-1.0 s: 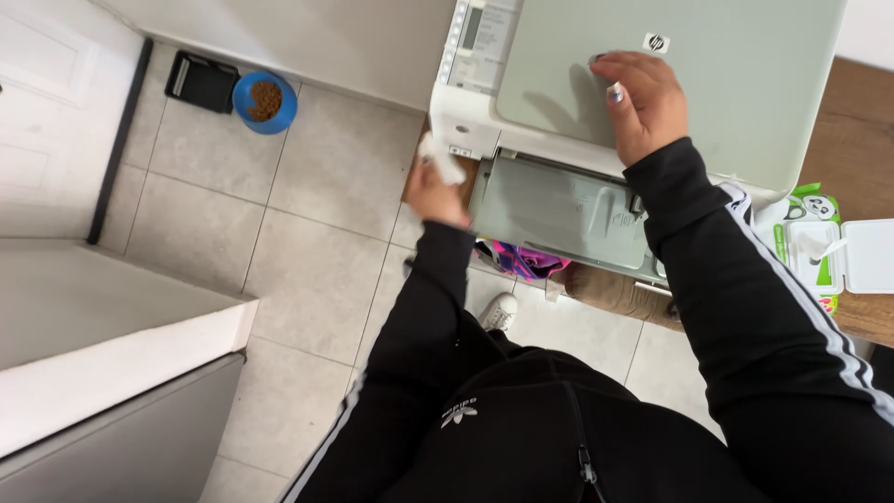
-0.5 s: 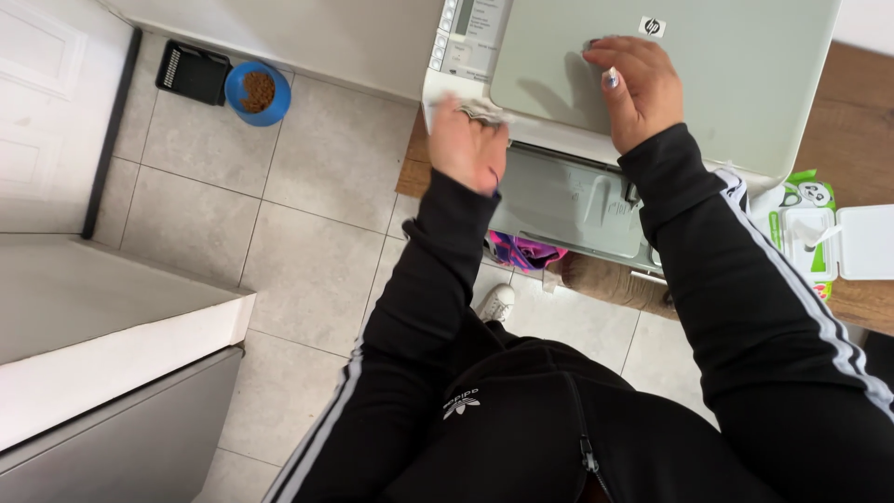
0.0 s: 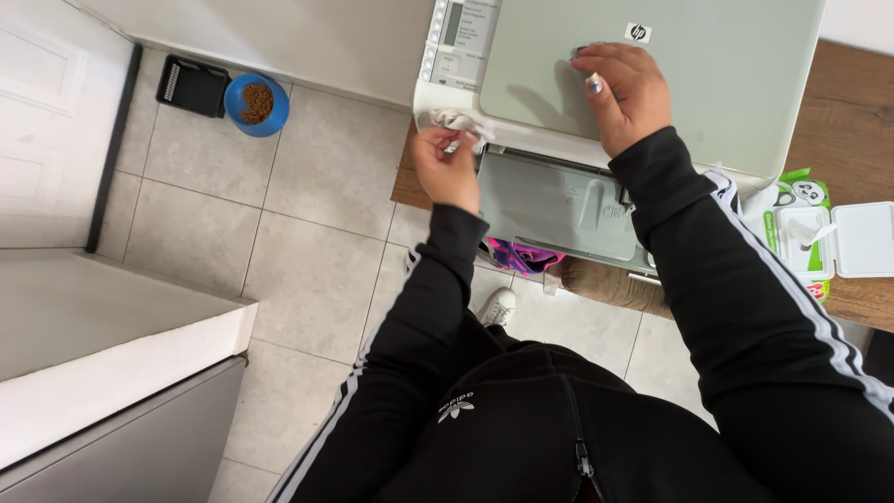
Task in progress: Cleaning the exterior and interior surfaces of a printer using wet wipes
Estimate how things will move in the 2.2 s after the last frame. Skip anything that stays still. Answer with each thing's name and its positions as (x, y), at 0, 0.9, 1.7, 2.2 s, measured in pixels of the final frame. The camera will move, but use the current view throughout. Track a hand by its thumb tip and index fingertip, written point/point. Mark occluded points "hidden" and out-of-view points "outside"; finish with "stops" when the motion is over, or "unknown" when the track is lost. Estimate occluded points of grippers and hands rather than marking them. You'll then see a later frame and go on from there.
crumpled white wet wipe: (457, 127) (474, 133) (608, 186) (533, 164)
left hand: (468, 134)/(448, 130) (504, 146)/(498, 145) (623, 244)/(610, 188) (576, 202)/(536, 161)
right hand: (593, 78)/(572, 66) (590, 81)/(572, 70) (732, 82)/(695, 56) (689, 100)/(654, 77)

